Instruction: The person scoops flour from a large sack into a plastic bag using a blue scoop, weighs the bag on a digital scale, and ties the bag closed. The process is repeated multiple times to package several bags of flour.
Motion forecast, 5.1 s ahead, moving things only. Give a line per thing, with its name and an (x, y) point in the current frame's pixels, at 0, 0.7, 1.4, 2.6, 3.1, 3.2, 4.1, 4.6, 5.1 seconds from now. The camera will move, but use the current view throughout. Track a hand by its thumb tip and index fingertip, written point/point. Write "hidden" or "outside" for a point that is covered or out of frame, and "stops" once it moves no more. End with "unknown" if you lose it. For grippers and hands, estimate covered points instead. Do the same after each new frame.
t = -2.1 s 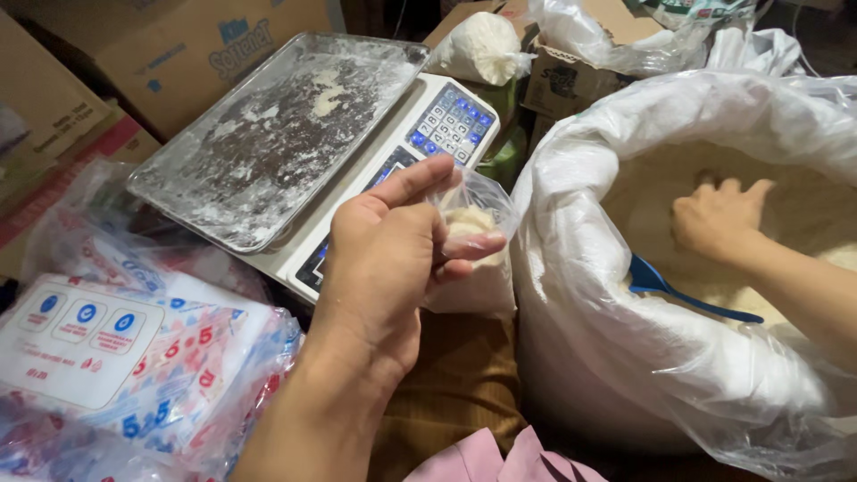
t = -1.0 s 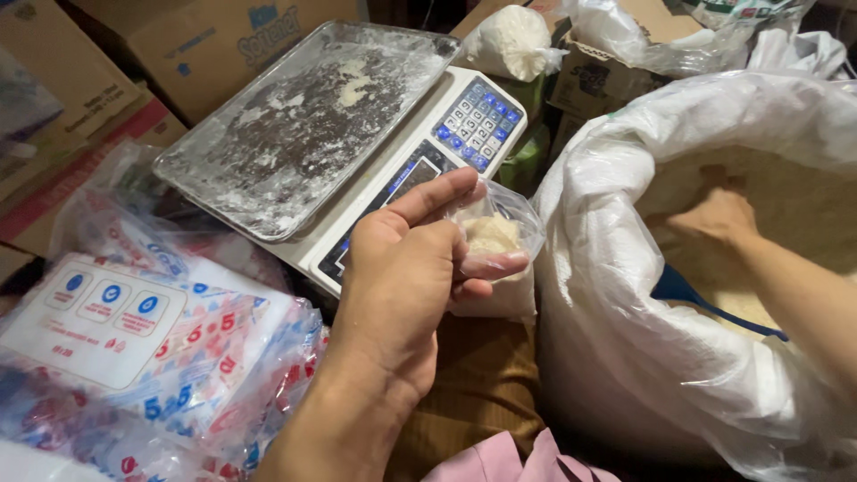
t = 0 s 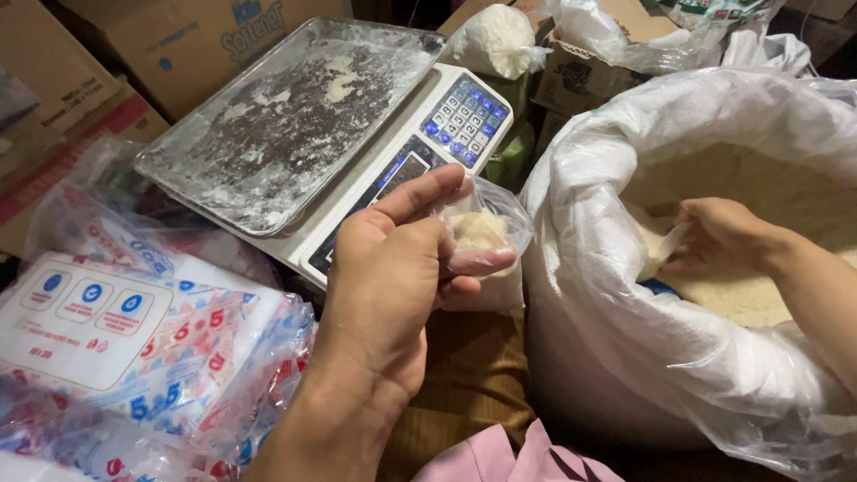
small clear bag of flour: (485, 261) (545, 151) (490, 117) (549, 100) (512, 135) (507, 140) (478, 207) (468, 191) (460, 176)
clear plastic measuring cup: (659, 245) (762, 114) (371, 13) (297, 69) stops
left hand: (443, 244)/(457, 172) (516, 121)/(525, 75) (461, 98)/(457, 71) (551, 90)/(520, 97) (473, 98)/(469, 105) (477, 90)/(469, 103) (505, 225)/(486, 226) (493, 226)/(498, 214) (495, 181)/(490, 165)
right hand: (664, 205)/(660, 219) (774, 60)/(732, 67) outside (544, 85)/(525, 68) (600, 19)/outside (587, 128)/(537, 40) (479, 177)/(467, 210) (434, 241)/(411, 250) (471, 59)/(460, 106)

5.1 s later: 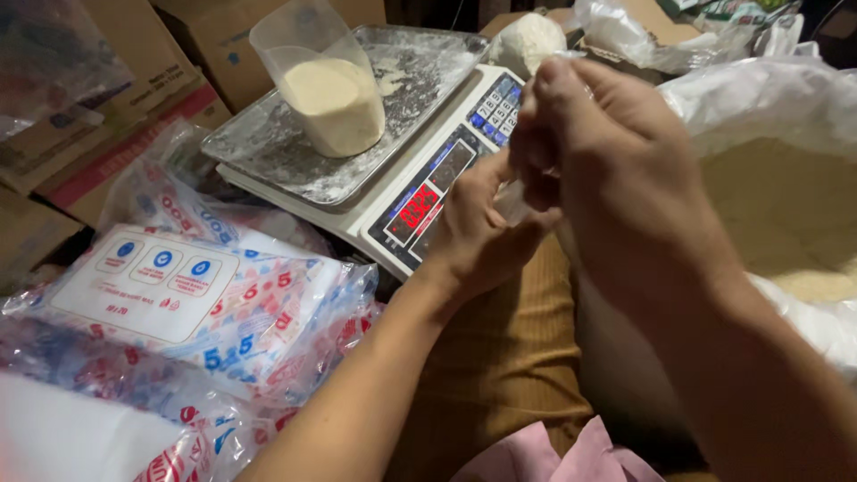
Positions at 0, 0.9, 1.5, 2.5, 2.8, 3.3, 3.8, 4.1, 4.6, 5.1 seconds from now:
small clear bag of flour: (514, 204) (520, 283) (559, 318) (472, 278) (487, 317) (487, 311) (487, 304) (487, 307) (487, 286) (481, 289)
left hand: (552, 210)/(544, 191) (542, 226)/(540, 231) (615, 226)/(613, 233) (471, 216)/(480, 207) (507, 230)/(502, 207) (488, 241)/(489, 224) (468, 210)/(441, 190) (453, 209)/(418, 179) (482, 225)/(470, 199) (484, 223)/(476, 221)
right hand: (548, 59)/(529, 117) (598, 227)/(602, 230) (632, 218)/(578, 200) (495, 232)/(485, 220) (519, 205)/(496, 212) (499, 234)/(495, 218) (482, 232)/(490, 217) (474, 229)/(484, 220) (506, 226)/(489, 209) (502, 236)/(494, 217)

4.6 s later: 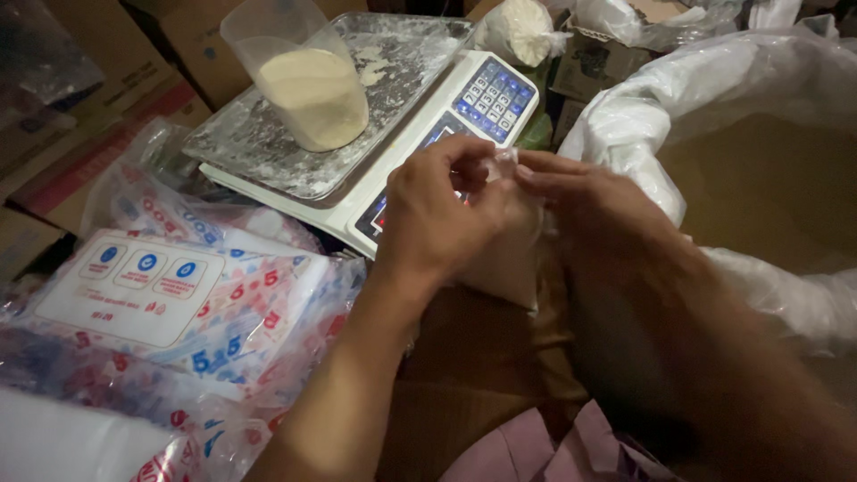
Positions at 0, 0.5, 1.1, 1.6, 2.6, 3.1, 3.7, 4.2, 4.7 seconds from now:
small clear bag of flour: (509, 248) (504, 248) (524, 263) (508, 249) (507, 233) (504, 252) (523, 234) (515, 245) (552, 244)
left hand: (504, 179)/(490, 153) (507, 177)/(497, 177) (524, 168)/(510, 169) (500, 170)/(507, 153) (530, 228)/(512, 168) (519, 311)/(509, 219) (531, 258)/(530, 184) (513, 262)/(515, 210) (555, 191)/(539, 199)
right hand: (526, 183)/(505, 170) (526, 190)/(516, 172) (520, 192)/(506, 168) (515, 153)/(511, 172) (536, 156)/(519, 141) (525, 313)/(500, 249) (535, 249)/(521, 198) (538, 267)/(527, 216) (554, 285)/(540, 220)

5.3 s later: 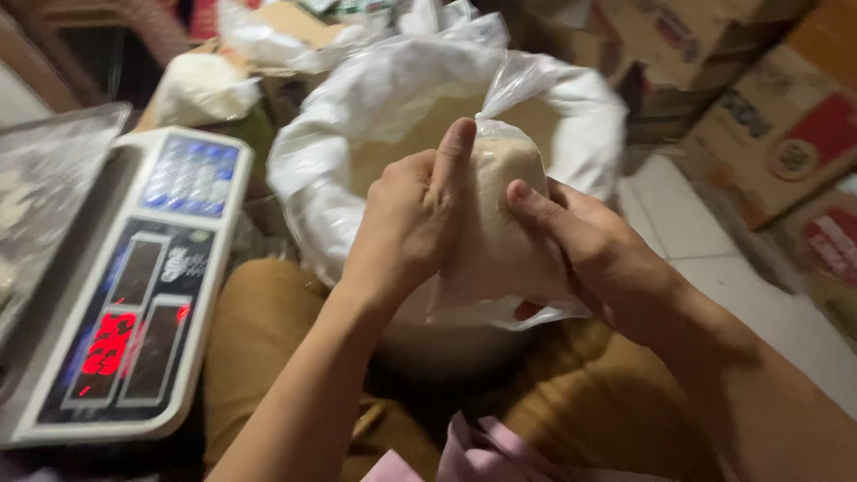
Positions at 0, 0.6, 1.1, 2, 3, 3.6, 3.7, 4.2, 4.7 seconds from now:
small clear bag of flour: (493, 221) (743, 271) hidden hidden hidden hidden hidden hidden hidden
left hand: (463, 125)/(458, 194) (658, 120)/(619, 157) (632, 172)/(605, 175) (157, 335)/(174, 298) outside outside outside outside outside
right hand: (523, 189)/(488, 206) (778, 247)/(710, 262) outside (229, 311)/(211, 305) (87, 451)/(85, 445) (116, 426)/(122, 415) (123, 418)/(126, 411) (131, 417)/(131, 412) (118, 425)/(118, 416)

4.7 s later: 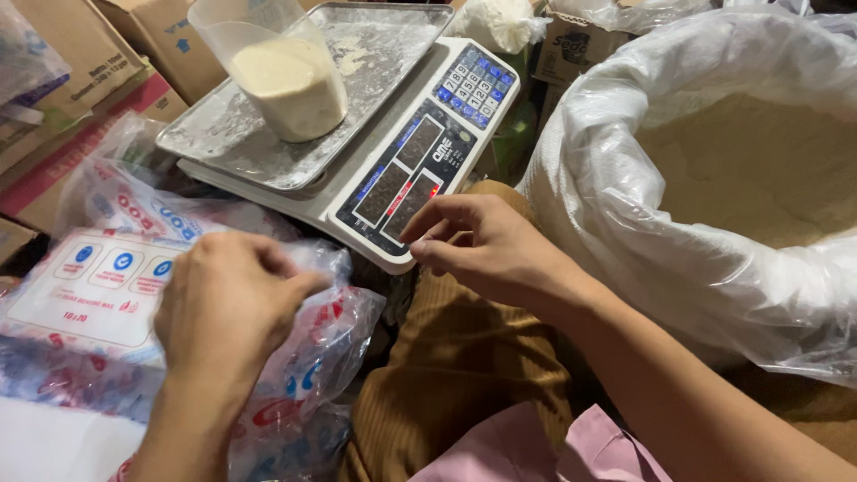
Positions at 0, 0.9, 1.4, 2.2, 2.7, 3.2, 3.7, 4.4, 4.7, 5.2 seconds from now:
blue plastic scoop: hidden hidden hidden (683, 225) (690, 221) (760, 117) outside outside outside outside
empty clear plastic bag: (305, 261) (532, 170) (570, 137) (593, 106) (609, 109) (625, 69) (607, 36) (549, 19) (470, 66) (471, 73)
left hand: (323, 281)/(292, 282) (499, 150)/(505, 152) (562, 147)/(527, 107) (575, 117)/(596, 75) (589, 104)/(607, 71) (598, 50)/(612, 24) (557, 20)/(594, 3) outside (433, 33)/(453, 32) (437, 43)/(463, 42)
right hand: (411, 250)/(403, 245) (594, 157)/(559, 152) (634, 125)/(618, 131) (714, 244)/(719, 230) (721, 252)/(742, 245) (807, 141)/(808, 145) outside outside outside outside

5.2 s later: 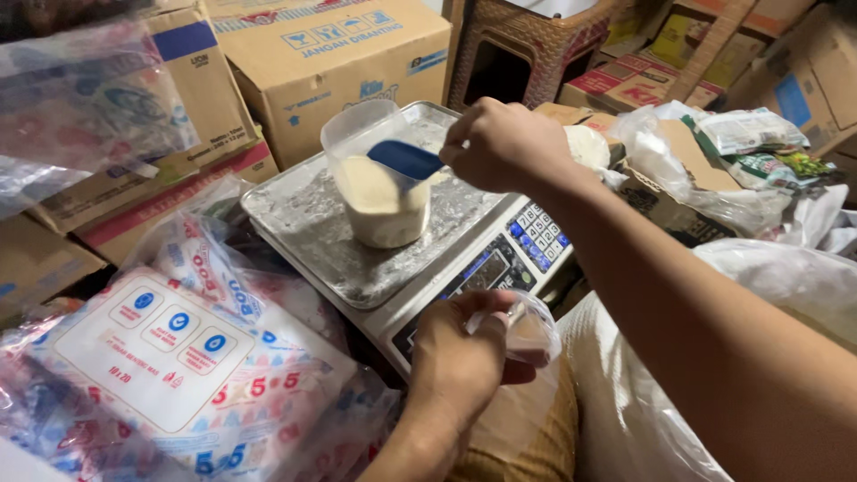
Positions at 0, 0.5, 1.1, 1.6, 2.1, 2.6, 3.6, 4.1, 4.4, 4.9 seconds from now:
blue plastic scoop: (412, 161) (406, 156) (437, 139) (442, 131) (515, 169) (740, 288) (711, 253) (440, 129) (391, 134) (391, 159)
empty clear plastic bag: (522, 341) (540, 330) (584, 322) (576, 315) (499, 265) (598, 297) (588, 326) (497, 306) (482, 284) (483, 289)
left hand: (499, 309)/(521, 303) (520, 298)/(532, 284) (572, 301)/(560, 281) (536, 301)/(555, 264) (469, 246)/(468, 217) (589, 283)/(577, 250) (576, 311)/(578, 282) (467, 258)/(478, 256) (461, 255)/(467, 236) (452, 278)/(460, 269)
right hand: (450, 153)/(449, 157) (466, 152)/(466, 167) (502, 142)/(497, 156) (512, 135)/(505, 149) (599, 182)/(596, 205) (850, 341)/(819, 347) (785, 329)/(768, 324) (489, 152)/(491, 143) (446, 113)/(440, 141) (426, 143)/(429, 147)

